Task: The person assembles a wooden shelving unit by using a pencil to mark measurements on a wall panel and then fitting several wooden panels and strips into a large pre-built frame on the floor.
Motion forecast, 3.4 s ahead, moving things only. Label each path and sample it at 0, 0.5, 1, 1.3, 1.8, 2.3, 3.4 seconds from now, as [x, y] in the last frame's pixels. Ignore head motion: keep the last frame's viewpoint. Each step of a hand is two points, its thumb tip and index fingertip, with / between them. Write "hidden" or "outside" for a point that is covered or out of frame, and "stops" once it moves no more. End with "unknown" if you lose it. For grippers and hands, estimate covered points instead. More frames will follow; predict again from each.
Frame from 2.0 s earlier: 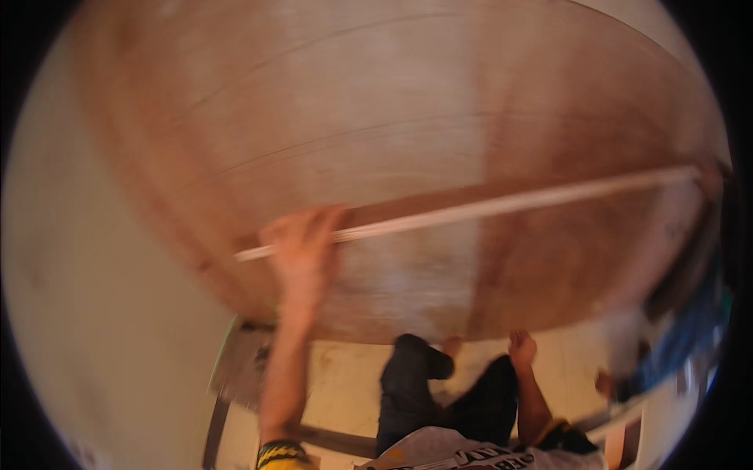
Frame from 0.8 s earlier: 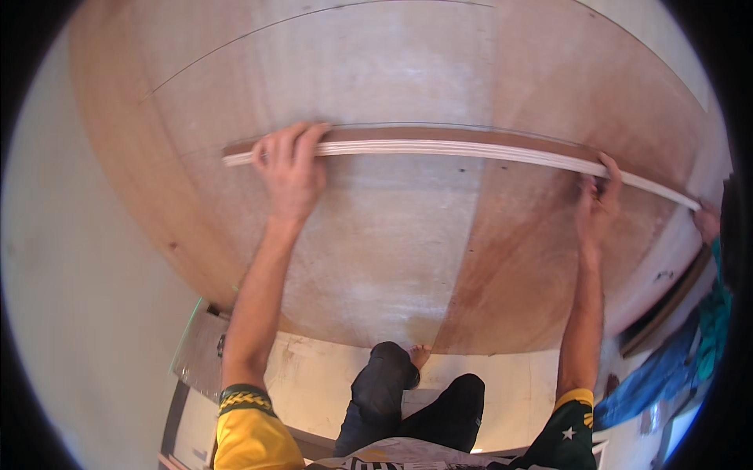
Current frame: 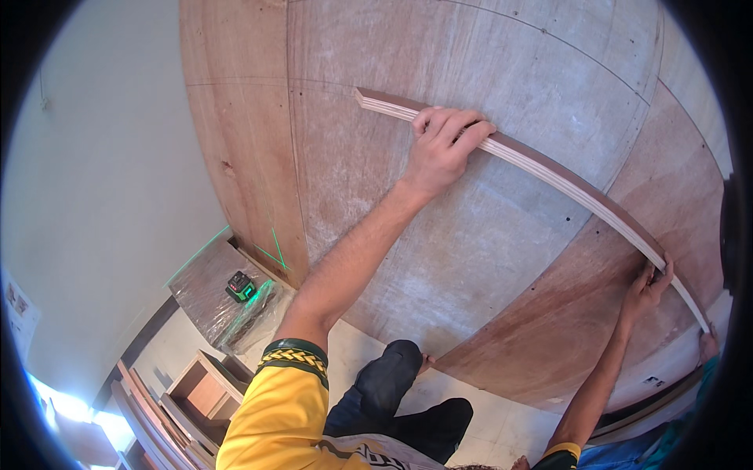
long plywood strip: [565, 182] [588, 199] [603, 206] [618, 215] [624, 218] [639, 227] [619, 155]
left hand: [478, 137]/[488, 130] [456, 139]/[483, 126] [459, 137]/[487, 125] [457, 134]/[486, 121] [460, 125]/[482, 115] [469, 124]/[482, 109] [493, 112]/[487, 93]
right hand: [653, 263]/[665, 252] [649, 263]/[664, 254] [650, 262]/[666, 254] [649, 262]/[665, 252] [650, 257]/[665, 249] [649, 258]/[664, 248] [635, 331]/[631, 326]

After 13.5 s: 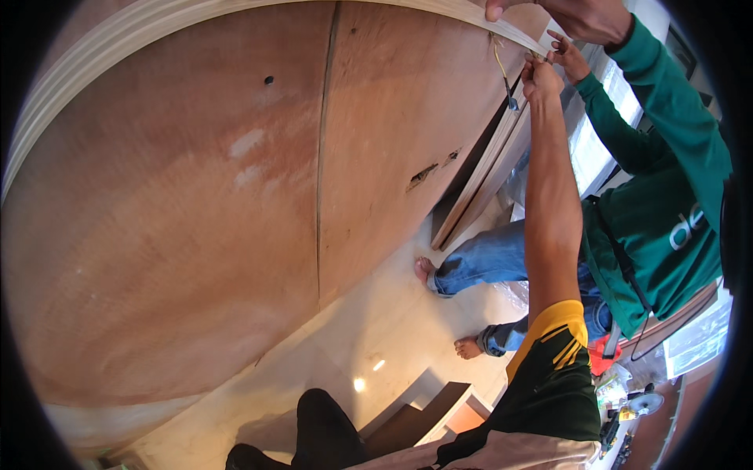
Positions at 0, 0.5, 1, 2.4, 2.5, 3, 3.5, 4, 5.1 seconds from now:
long plywood strip: hidden hidden [158, 62] [337, 349] [349, 353] [382, 385] [395, 396] [379, 403] [311, 456]
yellow pencil: [537, 56] [516, 55] [471, 138] [480, 195] [482, 115] [509, 48] [514, 39] [584, 162] [511, 356]
short electrical wire with taped end: [504, 73] [504, 73] [504, 73] [504, 73] [504, 73] [512, 65] [496, 9] [507, 18] [507, 18]
right hand: [531, 57]/[531, 55] [522, 67]/[510, 56] [461, 140]/[420, 148] [483, 222]/[453, 235] [462, 123]/[452, 135] [461, 38]/[479, 40] [464, 45]/[484, 41] [579, 186]/[535, 165] [497, 345]/[495, 346]

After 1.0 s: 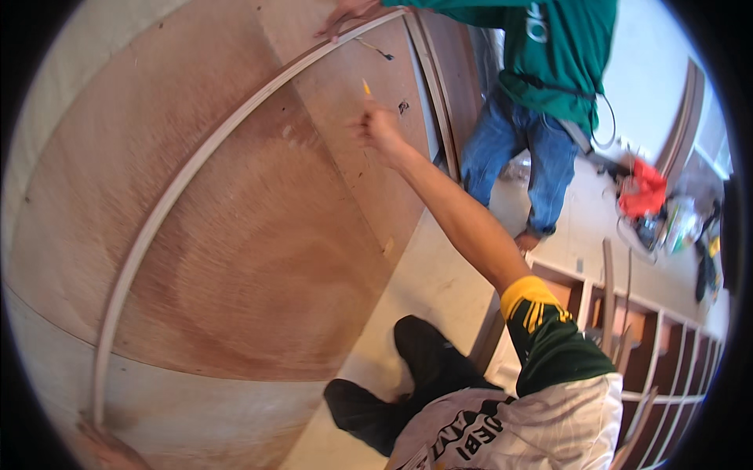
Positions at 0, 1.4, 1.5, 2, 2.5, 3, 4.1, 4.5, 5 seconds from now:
long plywood strip: [206, 150] [407, 272] [415, 269] [453, 284] [461, 280] [454, 293] [417, 357] [455, 294] [428, 261]
yellow pencil: [367, 90] [381, 107] [372, 78] [375, 30] [370, 26] [429, 56] [495, 183] [510, 228] [452, 259]
short electrical wire with taped end: [374, 48] [374, 48] [374, 48] [382, 38] [349, 21] [355, 22] stops
left hand: [94, 420]/[79, 411] [283, 456]/[294, 460] [290, 453]/[302, 460] [330, 444]/[330, 439] [357, 438]/[348, 426] [361, 436]/[348, 425] [366, 423]/[355, 413] [350, 431]/[342, 422] [346, 434]/[325, 423]
right hand: [362, 94]/[353, 109] [386, 114]/[388, 131] [364, 87]/[369, 95] [350, 45]/[359, 39] [351, 49]/[359, 39] [432, 68]/[415, 77] [505, 198]/[510, 203] [494, 211]/[493, 222] [431, 251]/[430, 258]

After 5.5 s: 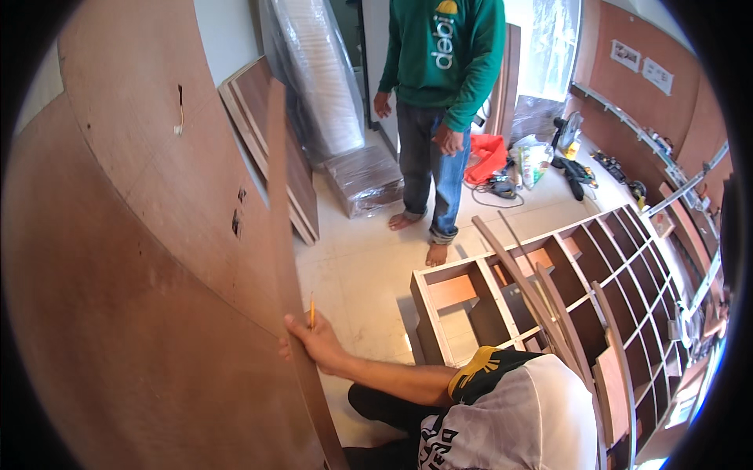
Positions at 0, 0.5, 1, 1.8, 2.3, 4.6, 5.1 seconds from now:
long plywood strip: [291, 300] [162, 372] [520, 303] outside [570, 444] [575, 400] [575, 400]
yellow pencil: [312, 315] [290, 452] hidden hidden hidden hidden hidden
left hand: outside [368, 461]/[350, 455] [420, 421]/[412, 405] [546, 409]/[559, 401] outside/[472, 462] [393, 468]/[389, 457] [370, 444]/[368, 436]
right hand: [289, 318]/[293, 322] outside/[284, 467] unknown

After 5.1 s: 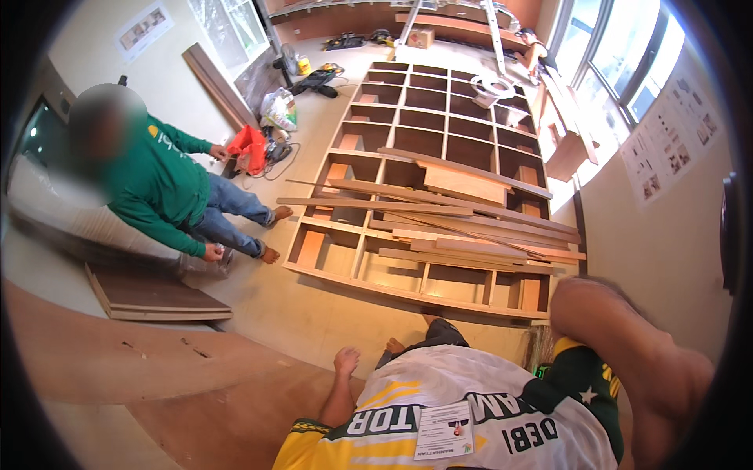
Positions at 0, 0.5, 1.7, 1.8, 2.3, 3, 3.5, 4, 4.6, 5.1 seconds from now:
left hand: [358, 351]/[355, 350] [356, 367]/[357, 367] [340, 351]/[342, 353] [343, 350]/[348, 359] [337, 346]/[337, 353] [331, 348]/[334, 349] [345, 358]/[348, 361] [348, 351]/[347, 351] [351, 433]/[353, 437] [337, 460]/[337, 463]

